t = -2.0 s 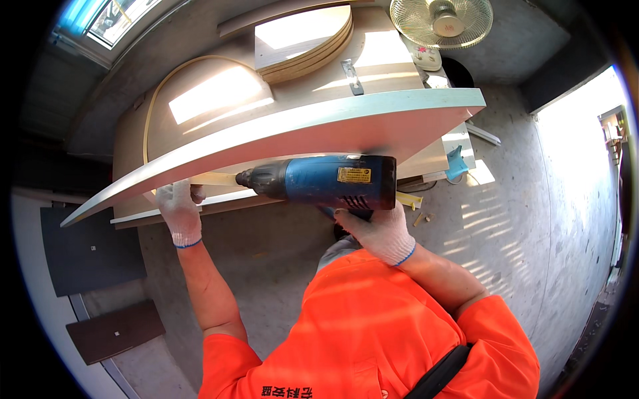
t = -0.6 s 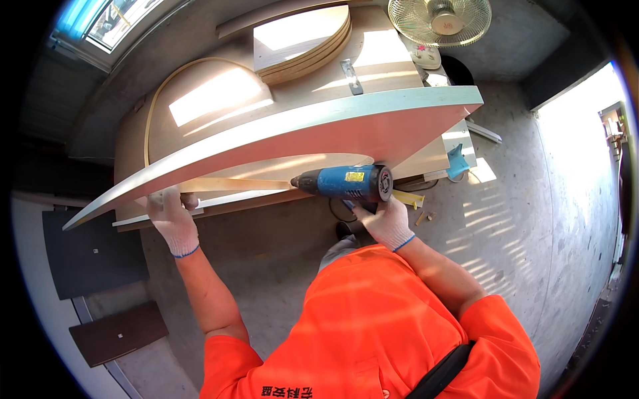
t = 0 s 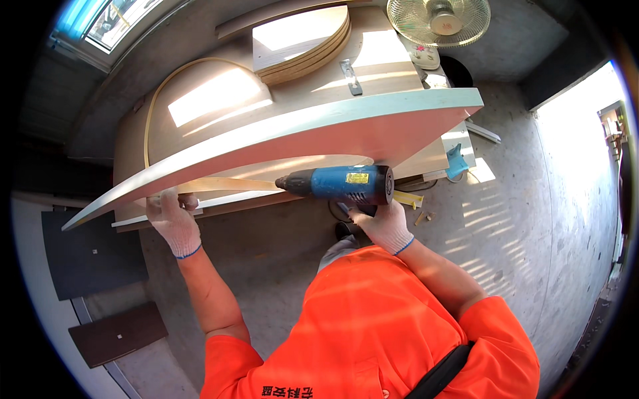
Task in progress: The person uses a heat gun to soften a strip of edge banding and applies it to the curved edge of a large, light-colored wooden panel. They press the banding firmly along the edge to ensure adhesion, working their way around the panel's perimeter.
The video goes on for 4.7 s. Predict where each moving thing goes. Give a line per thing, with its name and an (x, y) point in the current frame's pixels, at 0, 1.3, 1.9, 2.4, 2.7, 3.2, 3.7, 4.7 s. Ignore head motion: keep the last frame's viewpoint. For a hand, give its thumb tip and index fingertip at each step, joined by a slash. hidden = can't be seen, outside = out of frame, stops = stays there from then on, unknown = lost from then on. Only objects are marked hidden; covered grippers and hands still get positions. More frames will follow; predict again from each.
blue heat gun: (341, 185) (341, 184) (331, 189) (448, 214) (464, 174) (394, 99) stops
large panel with curved cutout: (290, 136) (290, 136) (290, 136) (290, 136) (290, 136) (282, 151) (217, 153) (217, 153)
long edge banding strip: (147, 138) (143, 142) (144, 139) (143, 152) (151, 147) (152, 160) (173, 194) (181, 195)
left hand: (169, 182)/(170, 175) (168, 181)/(168, 174) (174, 180)/(179, 178) (178, 175)/(185, 174) (193, 170)/(198, 168) (252, 156)/(252, 150) (302, 176)/(299, 163) (307, 192)/(300, 171)
right hand: (351, 212)/(360, 194) (351, 209)/(361, 192) (344, 220)/(346, 199) (456, 239)/(456, 229) (457, 196)/(458, 204) (375, 230)/(370, 218) (315, 167)/(313, 154) (331, 173)/(332, 149)

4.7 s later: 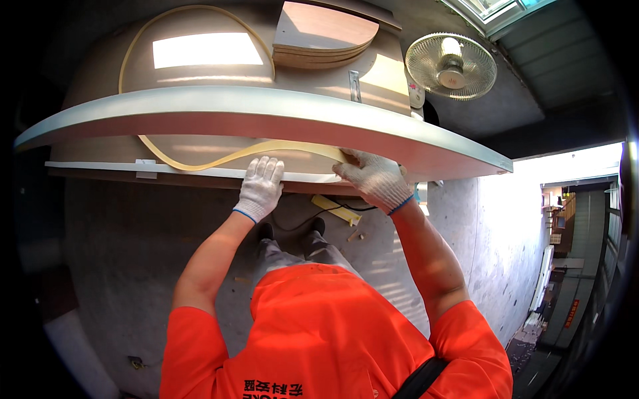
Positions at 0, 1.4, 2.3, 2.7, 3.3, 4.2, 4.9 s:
large panel with curved cutout: (285, 115) (285, 115) (285, 115) (285, 115) (285, 115) (285, 115) (340, 127)
long edge banding strip: (152, 149) (152, 151) (153, 154) (156, 154) (149, 151) (154, 148) (173, 151)
left hand: (279, 185)/(281, 162) (323, 205)/(318, 171) (335, 205)/(332, 177) (288, 199)/(283, 171) (313, 201)/(309, 169) (355, 201)/(350, 170) (370, 208)/(357, 169)
right hand: (337, 176)/(340, 152) (332, 176)/(338, 161) (333, 177)/(339, 159) (336, 181)/(340, 164) (337, 179)/(339, 168) (347, 180)/(345, 164) (384, 187)/(388, 172)

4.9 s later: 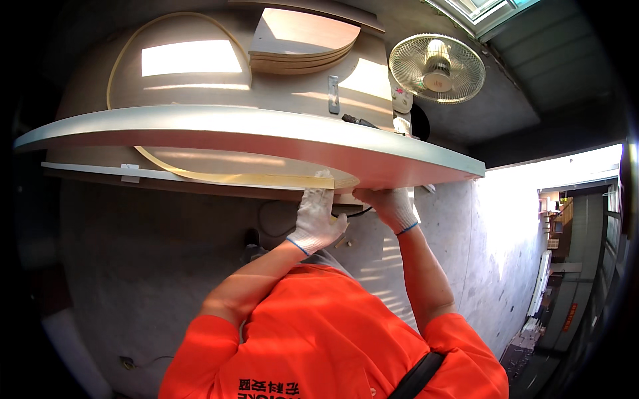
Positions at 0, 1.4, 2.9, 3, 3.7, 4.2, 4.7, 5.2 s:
large panel with curved cutout: (290, 134) (279, 116) (285, 152) (284, 153) (290, 166) (277, 143) (232, 114) (169, 4)
long edge banding strip: (150, 158) (154, 160) (160, 164) (161, 164) (134, 132) (158, 160) (139, 144) (98, 139)
left hand: (342, 216)/(328, 176) (343, 206)/(328, 172) (298, 174)/(291, 166) (282, 171)/(273, 166) (302, 173)/(289, 160) (318, 182)/(309, 176) (293, 172)/(280, 155) (156, 183)/(176, 164)
right hand: (356, 194)/(360, 179) (355, 191)/(356, 182) (352, 197)/(354, 188) (352, 198)/(354, 188) (353, 199)/(351, 189) (350, 197)/(352, 185) (374, 176)/(376, 167) (435, 151)/(432, 142)

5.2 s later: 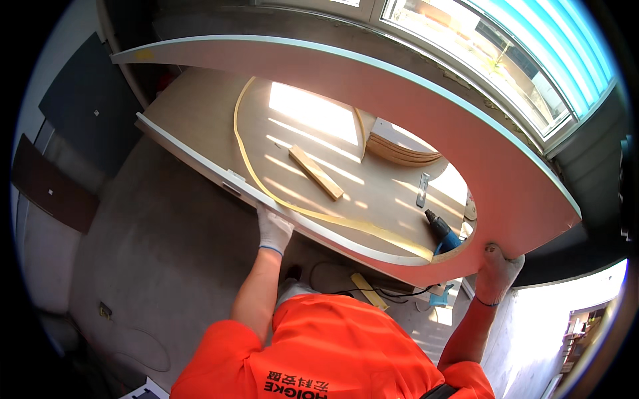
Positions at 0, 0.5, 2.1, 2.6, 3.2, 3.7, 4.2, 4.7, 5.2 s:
large panel with curved cutout: (364, 88) (330, 118) (251, 21) (213, 53) (155, 49) (167, 55) (174, 83) (173, 82) (155, 104)
long edge banding strip: (239, 140) (181, 113) (109, 82) (147, 63) (194, 91) (179, 77) (209, 72) (196, 103) (201, 99)
left hand: (258, 201)/(279, 195) (224, 196)/(237, 200) (170, 32)/(166, 22) (147, 41)/(148, 29) (144, 50)/(146, 37) (151, 55)/(153, 43) (140, 74)/(140, 62) (143, 77)/(140, 67) (135, 89)/(132, 80)
right hand: (490, 248)/(489, 241) (503, 284)/(504, 263) (317, 220)/(317, 218) (264, 189)/(262, 190) (213, 127)/(212, 120) (247, 83)/(252, 82) (259, 117)/(264, 115) (270, 132)/(276, 128) (265, 136)/(274, 138)

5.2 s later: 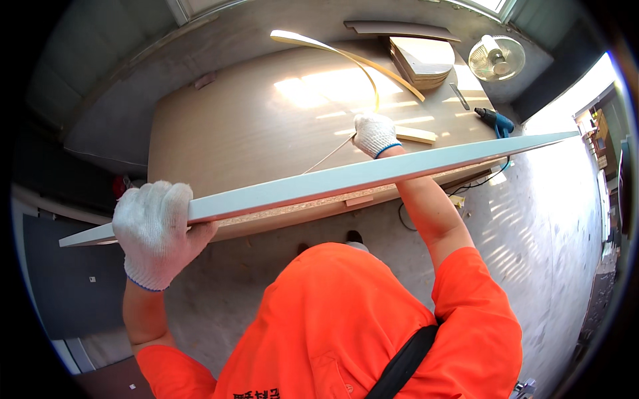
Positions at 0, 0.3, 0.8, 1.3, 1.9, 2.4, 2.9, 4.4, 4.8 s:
blue heat gun: (498, 122) (498, 122) (498, 122) (498, 122) (498, 122) (498, 122) (498, 122) (532, 173) (448, 244)
large panel with curved cutout: (295, 190) (291, 179) (291, 178) (313, 177) (346, 162) (330, 174) (156, 175) stops
long edge banding strip: (359, 130) (359, 130) (357, 129) (345, 127) (345, 127) (345, 127) (345, 127) (345, 127) (302, 197)
left hand: (192, 208)/(187, 197) (186, 200)/(184, 190) (193, 198)/(191, 185) (197, 198)/(195, 190) (193, 182)/(192, 173) (210, 183)/(215, 169) (205, 199)/(183, 157) (237, 249)/(228, 237) (239, 235)/(239, 220)
right hand: (355, 134)/(362, 130) (355, 135)/(361, 130) (357, 137)/(361, 133) (342, 149)/(334, 135) (421, 171)/(434, 180) (426, 169)/(438, 176) (433, 181)/(437, 184) (516, 186)/(514, 187) (442, 265)/(443, 261)

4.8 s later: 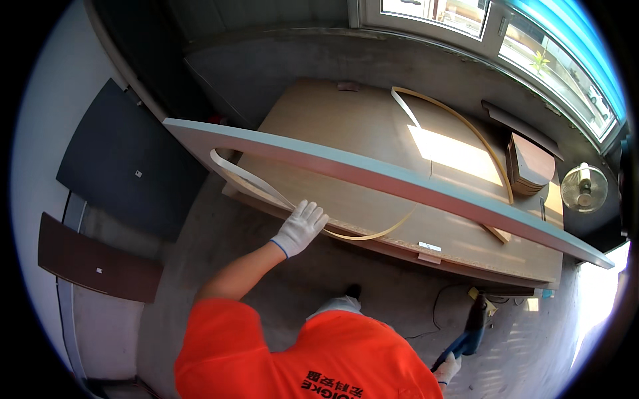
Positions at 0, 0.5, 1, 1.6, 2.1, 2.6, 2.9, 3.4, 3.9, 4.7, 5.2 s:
blue heat gun: (471, 332) (371, 330) (289, 244) (294, 222) (292, 212) (294, 229) (272, 246) (259, 230) (263, 236) (283, 237) (273, 232)
long edge banding strip: (394, 227) (381, 206) (349, 174) (368, 240) (342, 258) (353, 228) (356, 187) (357, 182) (355, 183) (355, 171) (352, 179)
left hand: (316, 228)/(324, 216) (316, 195)/(317, 190) (316, 170)/(319, 153) (205, 112)/(210, 110) (259, 206)/(268, 194) (280, 212)/(290, 203) (299, 196)/(310, 189) (299, 197)/(309, 191) (296, 196)/(307, 191) (295, 192)/(310, 183) (294, 190)/(306, 185)
right hand: (451, 350)/(454, 348) (367, 347)/(374, 344) (304, 276)/(315, 277) (292, 251)/(313, 255) (298, 238)/(312, 254) (293, 245)/(307, 257) (264, 269)/(277, 273) (248, 246)/(259, 251) (250, 252)/(260, 257) (272, 244)/(275, 248) (263, 241)/(269, 246)

